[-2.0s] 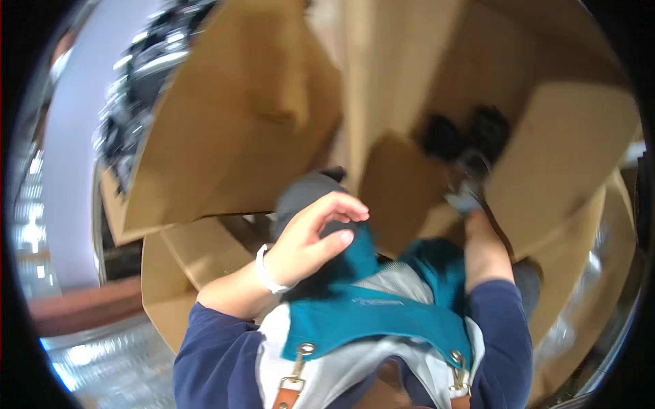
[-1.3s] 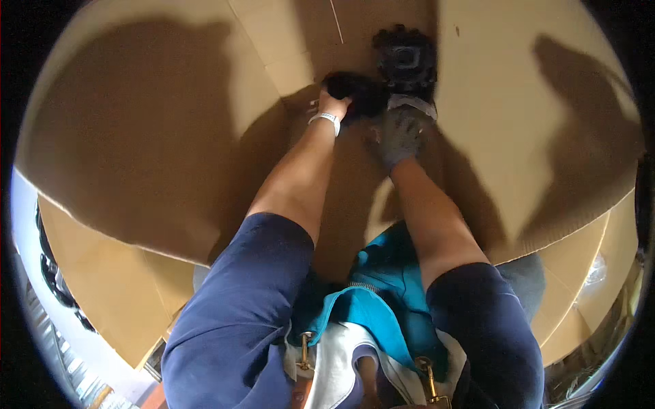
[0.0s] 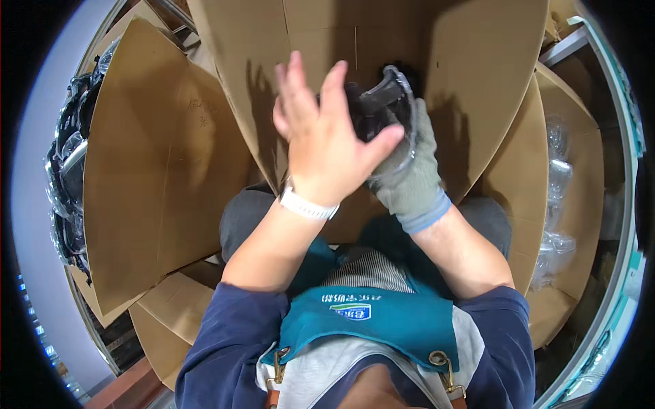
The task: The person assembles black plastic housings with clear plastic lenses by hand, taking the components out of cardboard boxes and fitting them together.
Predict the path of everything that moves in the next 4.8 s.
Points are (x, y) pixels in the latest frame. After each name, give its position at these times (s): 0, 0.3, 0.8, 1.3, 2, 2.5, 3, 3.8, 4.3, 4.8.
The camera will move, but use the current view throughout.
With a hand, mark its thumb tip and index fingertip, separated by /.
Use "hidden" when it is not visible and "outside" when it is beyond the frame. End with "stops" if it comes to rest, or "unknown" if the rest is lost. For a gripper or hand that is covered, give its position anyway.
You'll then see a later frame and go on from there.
black plastic housing: (366, 115) (369, 156) (354, 166) (365, 130) (363, 132) (346, 124) (334, 103) (358, 118) (358, 117) (235, 214)
clear plastic lens: (392, 123) (404, 111) (364, 163) (387, 123) (371, 114) (362, 123) (333, 112) (357, 142) (352, 136) (219, 263)
left hand: (394, 129)/(340, 69) (354, 106)/(330, 91) (369, 128)/(342, 78) (388, 121)/(348, 83) (365, 106)/(360, 88) (322, 95)/(356, 83) (255, 87)/(301, 68) (262, 99)/(305, 88) (259, 103)/(305, 85) (141, 245)/(188, 186)
right hand: (421, 107)/(383, 90) (457, 103)/(407, 75) (365, 131)/(336, 119) (414, 113)/(379, 97) (382, 119)/(385, 89) (395, 115)/(355, 108) (352, 153)/(398, 96) (401, 141)/(417, 93) (364, 152)/(393, 117) (508, 110)/(468, 74)

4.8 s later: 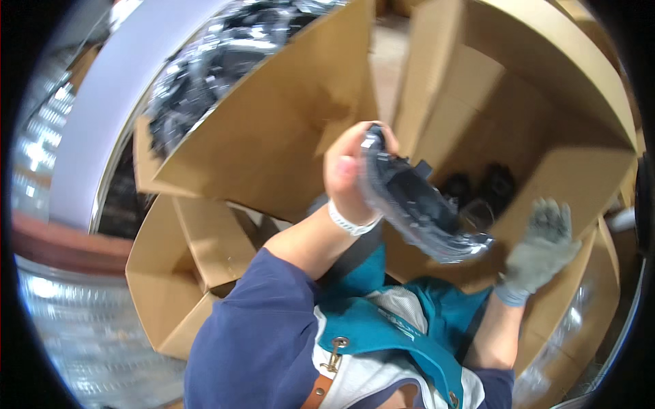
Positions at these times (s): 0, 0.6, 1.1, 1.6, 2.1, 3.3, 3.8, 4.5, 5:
black plastic housing: (418, 197) (178, 110) (182, 86) hidden hidden hidden hidden hidden hidden
clear plastic lens: (411, 218) (180, 111) (178, 80) hidden hidden hidden hidden hidden hidden
black plastic housing: (455, 189) (455, 189) (455, 189) (455, 189) (453, 189) (491, 180) (485, 182) (462, 175) (470, 186)
clear plastic lens: (476, 215) (476, 215) (476, 215) (476, 215) (475, 212) (478, 216) (445, 217) (484, 174) (496, 199)
left hand: (333, 160)/(380, 153) (139, 97)/(150, 92) (216, 82)/(190, 63) (472, 202)/(471, 196) (452, 194)/(436, 181) (478, 174)/(467, 161) (465, 172)/(474, 126) (460, 142)/(484, 159) (481, 176)/(487, 159)
right hand: (569, 240)/(558, 205) (494, 182)/(479, 180) (493, 191)/(487, 184) (533, 194)/(544, 189) (475, 214)/(488, 210) (505, 202)/(510, 184) (471, 204)/(463, 194) (467, 214)/(501, 177) (480, 209)/(520, 174)

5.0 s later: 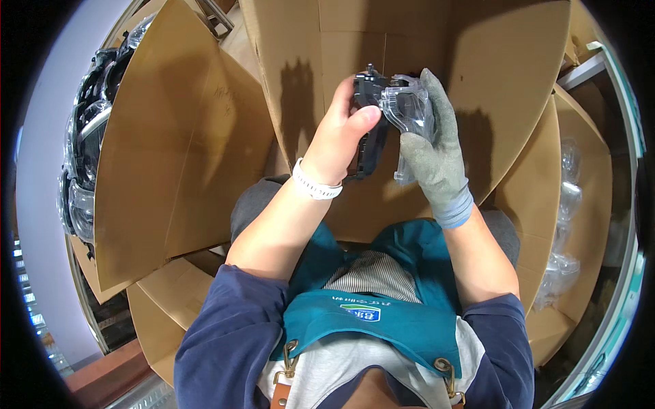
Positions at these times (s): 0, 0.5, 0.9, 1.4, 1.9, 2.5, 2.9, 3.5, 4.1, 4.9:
black plastic housing: (369, 123) (388, 141) (382, 137) (385, 108) (364, 100) (387, 118) (382, 124) (382, 132) (379, 133) (347, 140)
clear plastic lens: (408, 123) (401, 138) (395, 137) (387, 115) (358, 105) (385, 136) (378, 142) (375, 148) (377, 148) (339, 158)
left hand: (375, 106)/(382, 80) (398, 124)/(392, 94) (372, 111)/(393, 95) (314, 94)/(349, 87) (307, 80)/(337, 59) (307, 90)/(336, 89) (304, 88)/(333, 92) (289, 98)/(330, 105) (310, 86)/(343, 89) (279, 113)/(307, 83)
right hand: (394, 145)/(429, 78) (417, 125)/(419, 84) (426, 116)/(396, 95) (374, 143)/(439, 92) (404, 141)/(398, 138) (422, 141)/(432, 107) (433, 136)/(417, 116) (379, 174)/(422, 131) (371, 185)/(417, 121) (372, 182)/(388, 114)

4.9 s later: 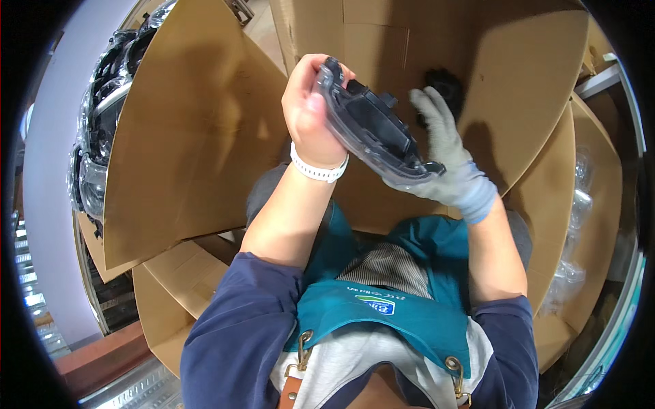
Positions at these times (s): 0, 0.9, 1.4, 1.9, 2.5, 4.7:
black plastic housing: (377, 125) (398, 124) (67, 152) (59, 137) hidden hidden
clear plastic lens: (366, 143) (391, 130) (66, 154) (59, 137) hidden hidden
stack of black plastic housings: (443, 92) (443, 92) (443, 92) (443, 92) (443, 92) (430, 129)
left hand: (313, 92)/(339, 68) (362, 111)/(351, 82) (37, 194)/(43, 156) (44, 136)/(51, 128) (328, 216)/(330, 170) (431, 131)/(427, 118)
right hand: (395, 171)/(414, 105) (396, 160)/(425, 120) (388, 148)/(392, 115) (391, 150)/(398, 130) (576, 127)/(565, 92) (574, 189)/(559, 155)

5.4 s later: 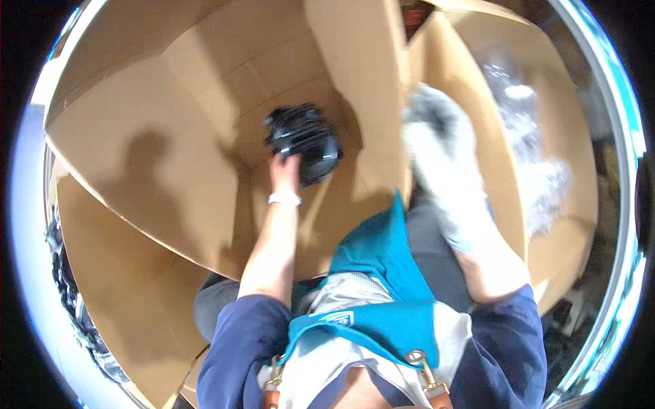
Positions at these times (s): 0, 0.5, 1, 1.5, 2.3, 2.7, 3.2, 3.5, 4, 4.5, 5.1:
stack of black plastic housings: (304, 143) (226, 219) (192, 323) (179, 355) (171, 360) (176, 375) (193, 406) outside (335, 326) (357, 311) (381, 303)
black plastic housing: hidden (229, 229) (201, 323) (187, 354) (176, 358) (184, 370) (209, 405) outside (326, 327) (345, 320) (364, 314)
large cardboard box: (256, 123) (255, 97) (249, 126) (287, 145) (252, 91) stops
stack of clear plastic lenses: hidden (549, 201) (549, 201) (549, 201) (549, 201) (549, 201) (549, 201) (549, 201) (549, 201) (549, 201) (544, 178)
left hand: (297, 155)/(295, 150) (209, 243)/(207, 213) (183, 346)/(171, 314) (182, 380)/(165, 353) (177, 385)/(156, 355) (182, 398)/(158, 370) outside/(182, 406) outside (295, 329)/(308, 301) (326, 322)/(325, 294) (343, 318)/(342, 285)
right hand: (411, 130)/(425, 93) (359, 261)/(352, 249) (374, 243)/(363, 213) (364, 177)/(377, 157) (423, 237)/(436, 221) (436, 230)/(440, 183) (262, 316)/(287, 297) (188, 361)/(170, 334) (357, 243)/(342, 221) (558, 156)/(560, 148) (523, 165)/(542, 185)

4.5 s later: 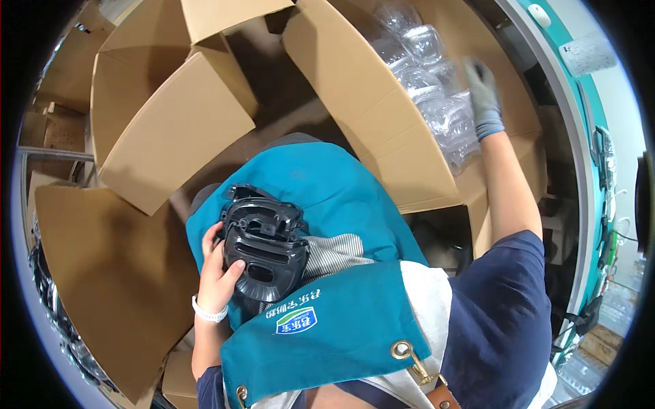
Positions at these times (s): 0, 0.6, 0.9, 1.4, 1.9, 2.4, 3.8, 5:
stack of black plastic housings: (263, 243) (277, 228) (267, 235) (259, 224) (249, 231) stops
black plastic housing: (264, 263) (276, 250) (266, 256) (257, 263) (217, 277) (183, 292) (194, 270) (206, 260)
stack of clear plastic lenses: (457, 118) (471, 109) (474, 109) (470, 106) (470, 122) (443, 145) (304, 237) (304, 237)
left hand: (243, 265)/(240, 239) (253, 253)/(248, 222) (243, 259)/(236, 229) (233, 272)/(221, 238) (189, 280)/(195, 248) (148, 273)/(169, 263) (158, 273)/(171, 252) (173, 268)/(185, 221)
right hand: (460, 69)/(467, 67) (442, 101)/(472, 118) (441, 98)/(469, 113) (447, 93)/(459, 111) (484, 89)/(483, 88) (491, 92)/(458, 55) (431, 91)/(438, 82) (470, 101)/(496, 92)

